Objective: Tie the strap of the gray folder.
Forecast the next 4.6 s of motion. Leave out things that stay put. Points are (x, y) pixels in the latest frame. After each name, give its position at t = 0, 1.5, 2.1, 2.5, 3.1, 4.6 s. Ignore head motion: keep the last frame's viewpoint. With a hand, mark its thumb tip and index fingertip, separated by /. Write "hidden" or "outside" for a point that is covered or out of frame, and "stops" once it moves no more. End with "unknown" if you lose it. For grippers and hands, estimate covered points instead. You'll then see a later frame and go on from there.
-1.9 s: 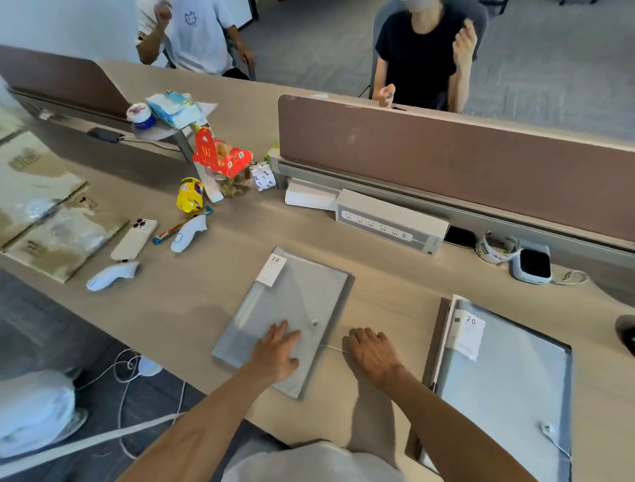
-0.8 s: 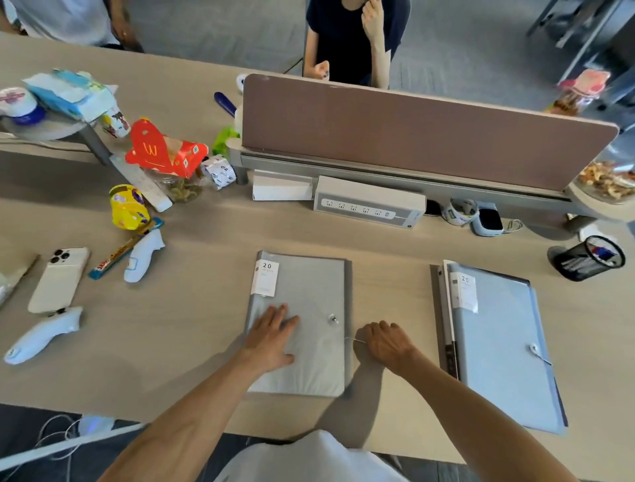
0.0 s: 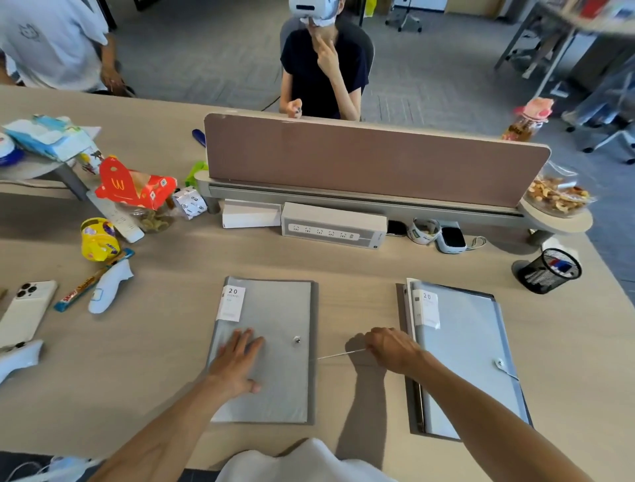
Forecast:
left hand: (259, 385)/(261, 336) (278, 366)/(289, 343) (286, 360)/(295, 332) (289, 359)/(297, 328) (271, 368)/(282, 340) (274, 357)/(285, 332)
right hand: (374, 345)/(372, 347) (291, 345)/(292, 344) (321, 325)/(326, 321) (317, 351)/(315, 352) (302, 338)/(288, 330) (318, 339)/(306, 324)

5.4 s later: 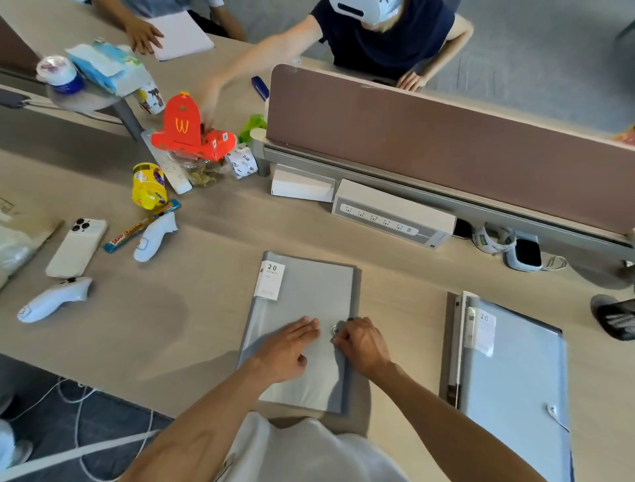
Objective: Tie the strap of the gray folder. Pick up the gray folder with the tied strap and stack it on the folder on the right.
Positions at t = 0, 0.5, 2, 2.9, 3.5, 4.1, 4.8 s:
gray folder with string strap: (302, 331) (301, 333) (532, 428) (527, 397) (572, 350) (560, 363) (578, 376)
stack of blue-gray and black folders: (511, 388) (511, 388) (511, 388) (511, 388) (560, 340) (560, 342) (573, 353)
left hand: (302, 348)/(319, 320) (297, 344)/(309, 322) (492, 398)/(481, 373) (531, 388)/(506, 379) (555, 344)/(534, 299) (526, 355)/(509, 306) (561, 360)/(556, 294)
right hand: (335, 338)/(342, 338) (346, 346)/(350, 340) (624, 481)/(602, 465) (553, 419)/(566, 397) (612, 365)/(624, 359) (616, 390)/outside (604, 380)/outside

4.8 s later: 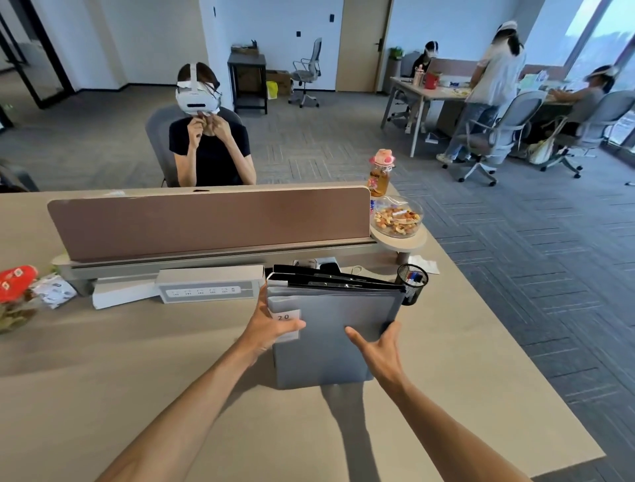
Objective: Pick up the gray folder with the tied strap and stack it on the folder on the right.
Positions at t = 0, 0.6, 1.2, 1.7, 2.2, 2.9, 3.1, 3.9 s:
gray folder with string strap: (329, 336) (325, 334) (351, 328) (374, 347) (368, 335) (370, 331) stops
left hand: (307, 329)/(288, 286) (299, 344)/(288, 310) (327, 328)/(308, 306) (359, 341)/(329, 336) (352, 328)/(325, 324) (348, 321)/(324, 306) (342, 316)/(328, 306) (344, 316)/(326, 301)
right hand: (346, 330)/(376, 323) (338, 332)/(371, 326) (363, 322)/(398, 315) (387, 330)/(408, 324) (389, 318)/(398, 321) (396, 317)/(401, 319) stops

